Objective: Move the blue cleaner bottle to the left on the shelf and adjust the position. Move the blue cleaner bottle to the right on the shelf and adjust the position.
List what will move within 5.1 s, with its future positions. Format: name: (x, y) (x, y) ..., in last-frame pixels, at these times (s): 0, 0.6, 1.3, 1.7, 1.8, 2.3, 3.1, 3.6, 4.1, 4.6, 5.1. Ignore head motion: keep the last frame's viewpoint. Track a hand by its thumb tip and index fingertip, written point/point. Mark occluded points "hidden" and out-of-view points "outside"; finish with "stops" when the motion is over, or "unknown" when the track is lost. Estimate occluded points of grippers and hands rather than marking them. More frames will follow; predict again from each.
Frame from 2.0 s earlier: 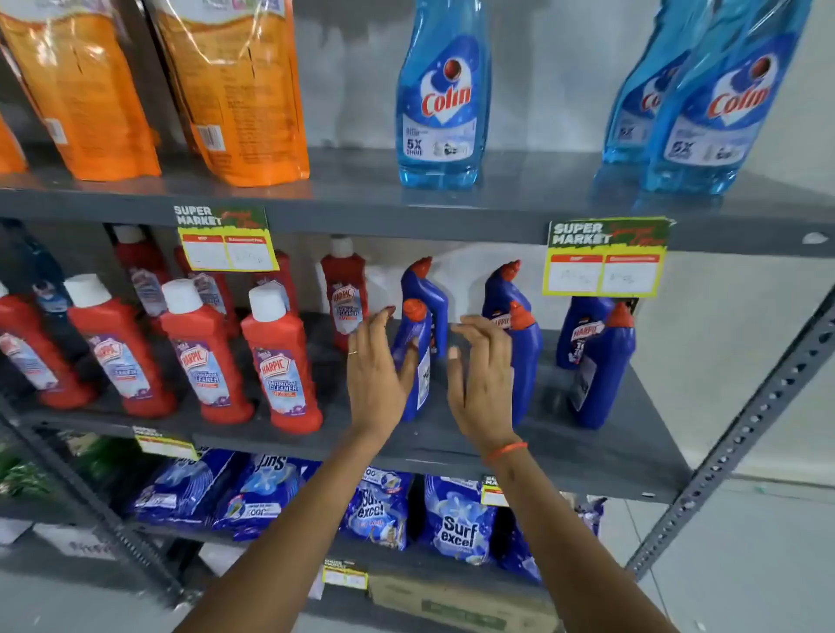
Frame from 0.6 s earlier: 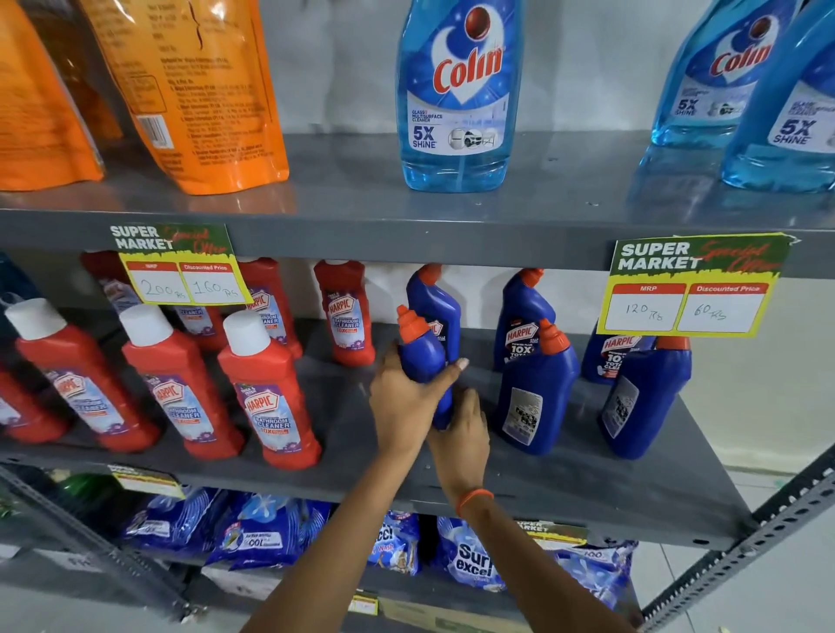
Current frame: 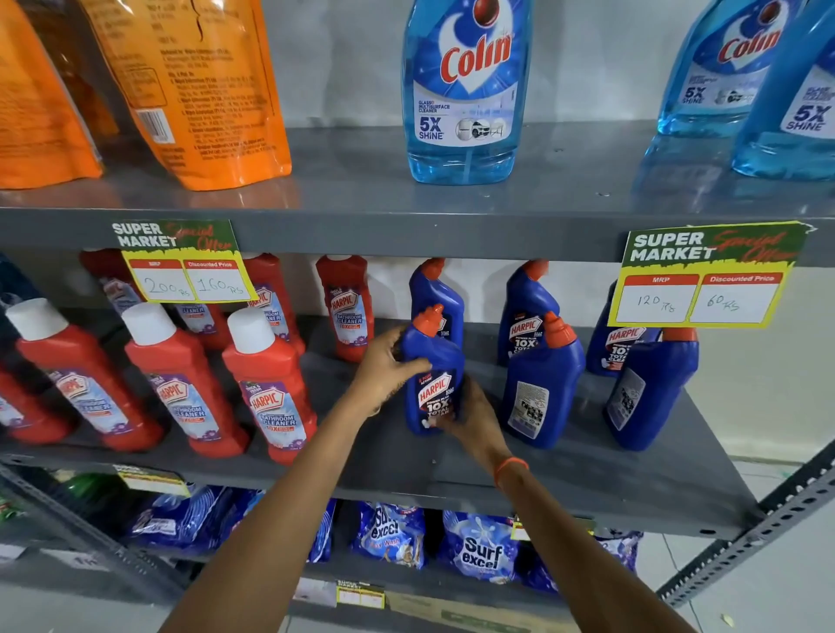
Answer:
blue Harpic cleaner bottle: (541, 385) (541, 385) (548, 381) (553, 382) (556, 385) (540, 375) (561, 380) (572, 377) stops
left hand: (429, 366)/(429, 338) (424, 359)/(423, 324) (536, 383)/(507, 348) (574, 383)/(542, 357) (595, 381)/(557, 365) (547, 354)/(529, 358) (544, 355)/(557, 327) (568, 384)/(535, 324) (631, 388)/(627, 342) (690, 383)/(664, 346) (688, 340)/(660, 353)
right hand: (429, 423)/(450, 380) (430, 412)/(455, 377) (536, 426)/(568, 397) (539, 436)/(553, 423) (538, 434)/(556, 427) (523, 427)/(551, 405) (542, 425)/(562, 396) (602, 422)/(605, 414) (633, 416)/(654, 401) (658, 426)/(663, 406) (625, 434)/(668, 404)

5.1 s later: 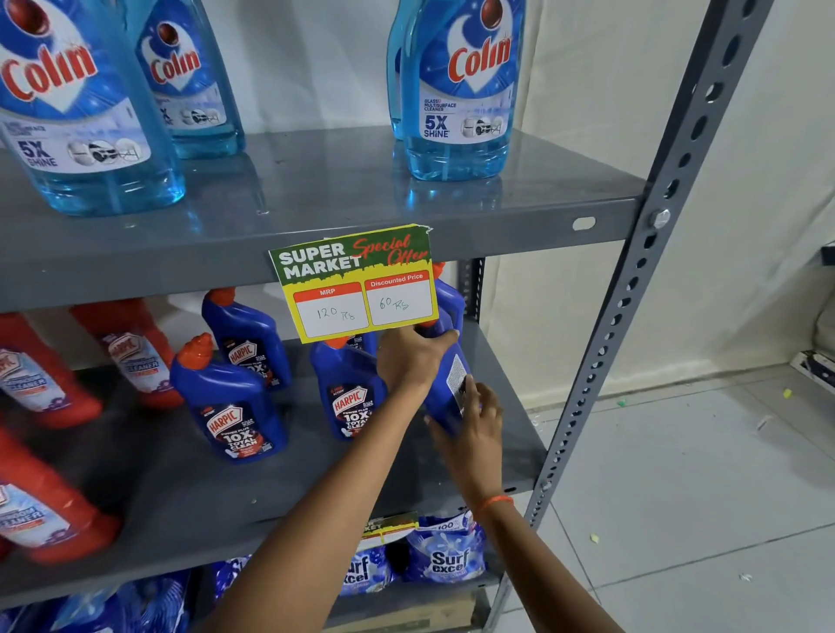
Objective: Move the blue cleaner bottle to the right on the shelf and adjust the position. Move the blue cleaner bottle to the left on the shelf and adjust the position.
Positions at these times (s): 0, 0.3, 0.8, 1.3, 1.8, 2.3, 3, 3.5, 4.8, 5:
blue Harpic cleaner bottle: (348, 386) (348, 386) (348, 386) (348, 386) (348, 386) (348, 386) (348, 386) (348, 386) (352, 425) (354, 426)
blue Harpic cleaner bottle: (444, 375) (446, 370) (453, 375) (455, 368) (460, 379) (472, 402) stops
left hand: (457, 326)/(434, 343) (453, 322)/(433, 335) (454, 360)/(437, 328) (450, 368)/(429, 344) (450, 428)/(438, 407) (463, 454)/(451, 433) (468, 455)/(454, 434) (424, 439)/(412, 426) (350, 476)/(338, 453) (350, 480)/(337, 457)
right hand: (430, 422)/(464, 384) (440, 410)/(459, 372) (458, 405)/(472, 373) (464, 394)/(467, 373) (461, 421)/(470, 400) (477, 444)/(487, 427) (485, 444)/(490, 425) (464, 454)/(489, 435) (359, 465)/(369, 441) (359, 469)/(369, 446)

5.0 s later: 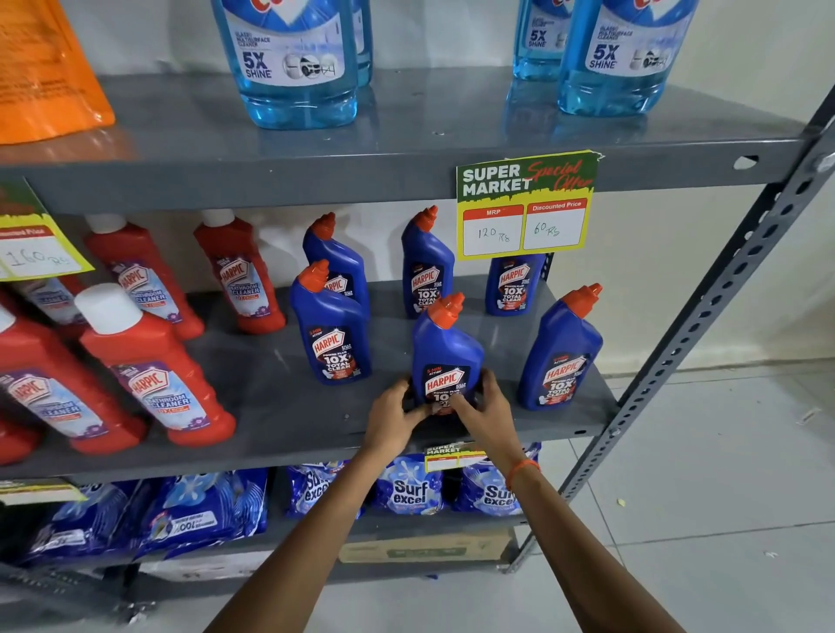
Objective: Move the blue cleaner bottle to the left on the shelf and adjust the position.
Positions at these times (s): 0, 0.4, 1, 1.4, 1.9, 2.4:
blue Harpic cleaner bottle: (331, 328) (331, 328) (331, 328) (336, 325) (329, 362) (329, 365)
left hand: (439, 405)/(425, 385) (434, 394)/(410, 368) (335, 372)/(306, 335) (329, 370)/(318, 344) (322, 410)/(310, 387) (322, 414)/(309, 391)
right hand: (449, 396)/(459, 376) (469, 391)/(487, 358) (348, 354)/(369, 343) (346, 371)/(364, 349) (337, 407)/(358, 379) (335, 410)/(360, 383)

